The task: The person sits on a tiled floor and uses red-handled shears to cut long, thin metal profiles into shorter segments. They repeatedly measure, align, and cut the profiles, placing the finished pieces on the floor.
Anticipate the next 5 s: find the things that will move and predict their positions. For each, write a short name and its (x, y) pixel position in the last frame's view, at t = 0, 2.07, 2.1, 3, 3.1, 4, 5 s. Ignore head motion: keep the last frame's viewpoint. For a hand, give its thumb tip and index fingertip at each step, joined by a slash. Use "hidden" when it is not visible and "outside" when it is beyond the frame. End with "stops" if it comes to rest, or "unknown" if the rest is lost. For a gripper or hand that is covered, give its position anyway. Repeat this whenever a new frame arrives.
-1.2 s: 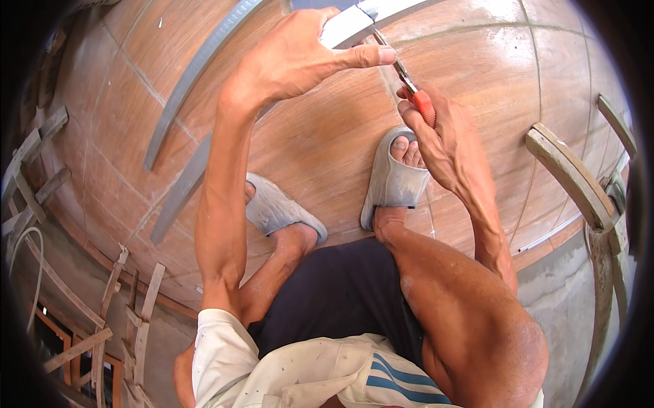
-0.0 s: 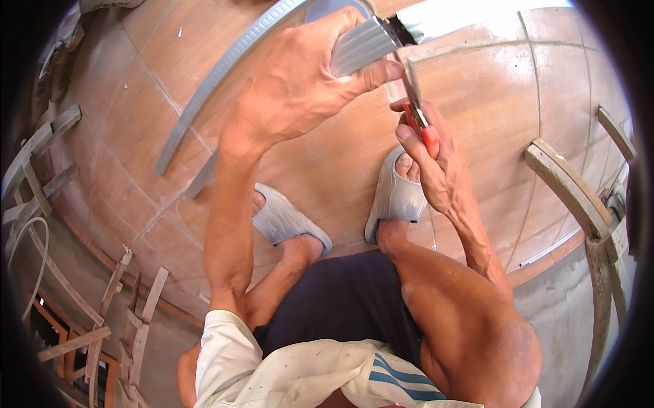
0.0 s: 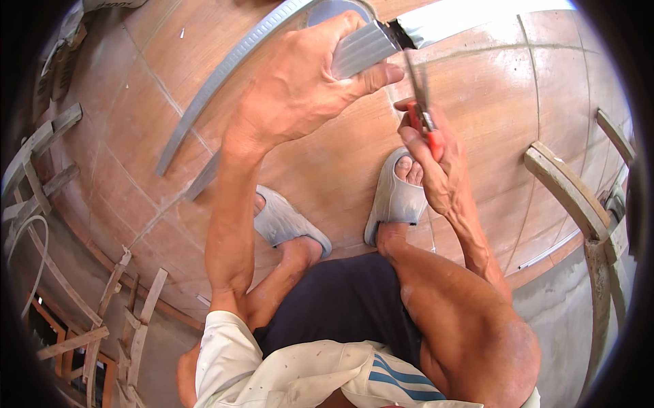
red-handled shears: (426, 118) (287, 81) (278, 77) (399, 22) (394, 23) (406, 23) (422, 19)
long silver metal profile: (470, 14) (407, 38) (404, 38) (390, 50) (393, 50) (398, 47) (395, 43)
short silver metal profile: (345, 59) (231, 109) (231, 109) (285, 89) (279, 92) (284, 90) (263, 79)
left hand: (399, 79)/(367, 53) (161, 88)/(166, 72) (160, 109)/(164, 94) (216, 174)/(213, 166) (219, 174)/(216, 166) (223, 165)/(229, 168) (228, 167)/(226, 158)
right hand: (406, 129)/(404, 109) (307, 82)/(290, 59) (300, 76)/(283, 54) (398, 18)/(390, 5) (387, 20)/(385, 6) (408, 20)/(384, 9) (415, 27)/(396, 5)

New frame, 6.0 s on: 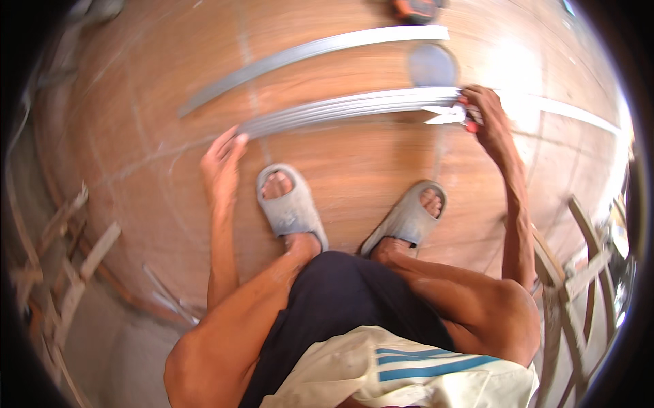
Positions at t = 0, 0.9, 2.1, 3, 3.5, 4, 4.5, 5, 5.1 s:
red-handled shears: (459, 115) (439, 98) (486, 139) (496, 93) (496, 94) (495, 88) (494, 90) (488, 140) (485, 139)
long silver metal profile: (450, 103) (533, 101) stops
short silver metal profile: (347, 106) (372, 100) (360, 104) (404, 102) (360, 104) (364, 99) (364, 104) (389, 104) (386, 105)
left hand: (236, 139)/(228, 131) (288, 125)/(288, 81) (335, 119)/(353, 91) (273, 89)/(244, 73) (215, 142)/(217, 142) (226, 139)/(210, 126) (442, 108)/(453, 82) (436, 106)/(443, 87) (436, 106)/(443, 87)
right hand: (461, 112)/(455, 90) (451, 100)/(455, 83) (487, 144)/(485, 157) (482, 92)/(494, 95) (484, 90)/(493, 93) (480, 85)/(490, 88) (483, 89)/(493, 91) (490, 148)/(489, 156) (487, 149)/(486, 157)

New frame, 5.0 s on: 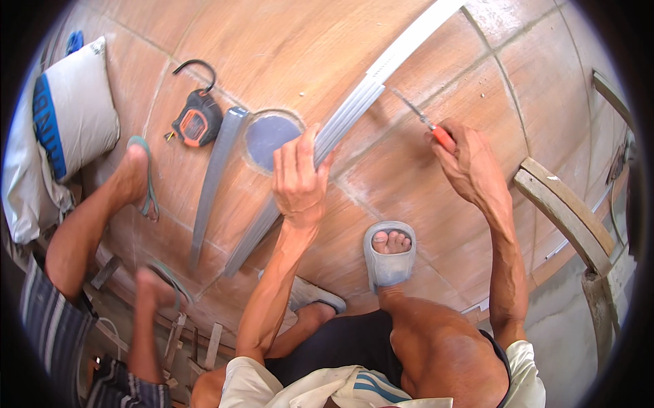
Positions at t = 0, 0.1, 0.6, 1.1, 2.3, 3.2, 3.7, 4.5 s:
red-handled shears: (429, 124) (425, 126) (422, 129) (418, 133) (418, 178) (410, 202) (413, 206) (410, 239)
long silver metal profile: (391, 58) (391, 58) (391, 58) (395, 58) (333, 162) (329, 190) (339, 193) (323, 176)
short silver metal profile: (317, 151) (317, 153) (318, 159) (321, 162) (236, 183) stops
left hand: (333, 146)/(316, 128) (333, 147)/(316, 128) (324, 161)/(317, 128) (332, 155)/(322, 132) (385, 162)/(339, 128) (391, 203)/(328, 158) (394, 208)/(335, 163) (348, 189)/(324, 172)
right hand: (436, 138)/(446, 142) (432, 142)/(442, 147) (429, 144)/(444, 154) (423, 144)/(441, 162) (408, 193)/(429, 198) (397, 216)/(422, 226) (401, 215)/(421, 225) (396, 254)/(404, 244)

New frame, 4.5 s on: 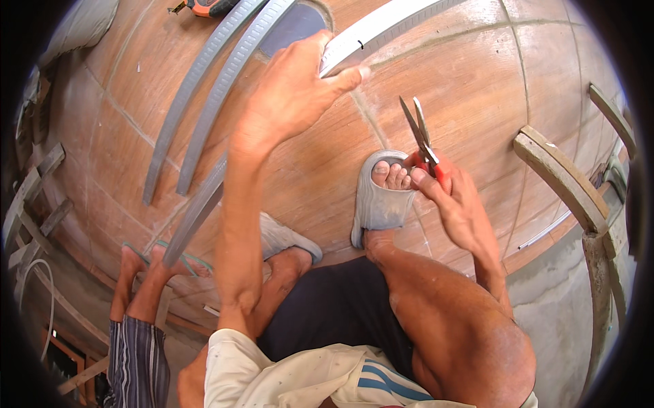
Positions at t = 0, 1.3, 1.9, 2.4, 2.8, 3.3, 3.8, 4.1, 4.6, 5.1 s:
red-handled shears: (429, 156) (408, 117) (407, 133) (406, 120) (401, 119) (406, 116) (404, 118) (405, 117) (424, 143) (402, 119)
long silver metal profile: (363, 41) (371, 56) (379, 52) (368, 40) (371, 42) (373, 40) (370, 39) (377, 36) (375, 21) (379, 29)
left hand: (374, 78)/(342, 66) (399, 104)/(335, 80) (381, 93)/(346, 79) (376, 93)/(345, 85) (399, 110)/(356, 87) (398, 101)/(351, 88) (387, 95)/(345, 83) (374, 88)/(342, 75) (358, 72)/(335, 68) (386, 99)/(342, 87)
right hand: (416, 170)/(418, 166) (406, 134)/(417, 142) (393, 140)/(393, 128) (400, 135)/(406, 133) (397, 135)/(405, 141) (400, 131)/(409, 139) (399, 128)/(405, 136) (390, 124)/(399, 125) (420, 162)/(420, 148) (395, 138)/(394, 132)

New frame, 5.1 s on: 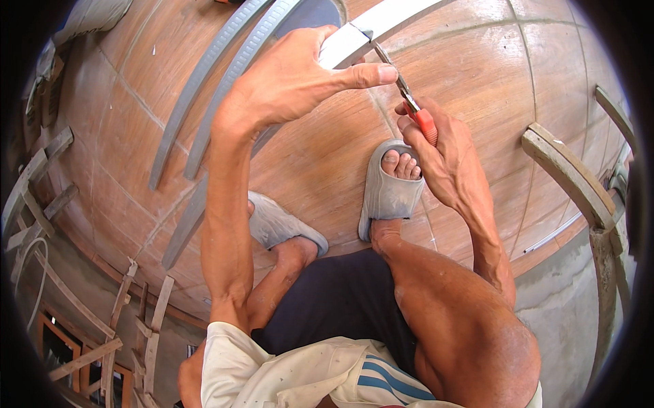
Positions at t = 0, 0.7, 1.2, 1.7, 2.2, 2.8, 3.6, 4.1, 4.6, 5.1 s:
red-handled shears: (411, 103) (406, 103) (410, 108) (428, 111) (425, 106) (409, 103) outside (346, 108) (256, 109) (417, 37)
long silver metal profile: (388, 16) (389, 16) (412, 14) outside (517, 6) outside hidden (439, 10) (388, 54) (355, 53)
short silver metal profile: hidden hidden (327, 61) (341, 70) (240, 163) (249, 164) (210, 130) (241, 101) (229, 138) (245, 68)
left hand: (395, 78)/(352, 70) (394, 74)/(348, 68) (387, 75)/(349, 59) (402, 94)/(354, 56) (416, 114)/(373, 58) (403, 116)/(370, 75) (292, 40)/(272, 16) (246, 27)/(239, 17) (229, 221)/(222, 207) (249, 166)/(244, 153)
right hand: (404, 120)/(403, 117) (399, 119)/(400, 120) (402, 121)/(408, 126) (410, 125)/(411, 101) (404, 118)/(411, 120) (394, 115)/(401, 120) outside (368, 103)/(348, 83) (278, 91)/(254, 89) (422, 41)/(390, 12)

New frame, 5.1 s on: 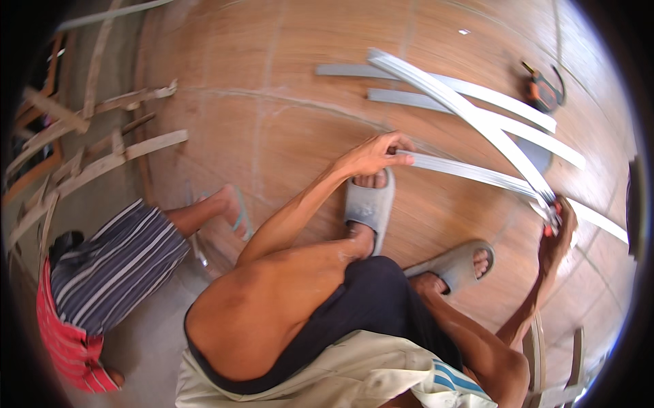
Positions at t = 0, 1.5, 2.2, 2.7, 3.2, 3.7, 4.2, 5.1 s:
red-handled shears: (551, 216) (541, 180) (523, 168) (489, 156) (487, 156) (490, 155) (501, 183) (530, 217)
long silver metal profile: (521, 187) (517, 162) (519, 164) (537, 176) stops
short silver metal profile: (472, 115) (456, 142) (443, 140) (419, 135) (419, 134) (433, 136) (475, 151) (461, 150)
left hand: (407, 160)/(407, 147) (367, 125)/(363, 120) (345, 120)/(341, 114) (314, 118)/(311, 113) (315, 117)/(312, 113) (422, 144)/(428, 119) (424, 145)/(435, 129) (405, 143)/(419, 127)
right hand: (549, 219)/(556, 196) (549, 188)/(547, 163) (530, 175)/(533, 156) (496, 166)/(500, 145) (495, 166)/(501, 146) (499, 163)/(501, 146) (508, 188)/(520, 176) (529, 220)/(526, 230)

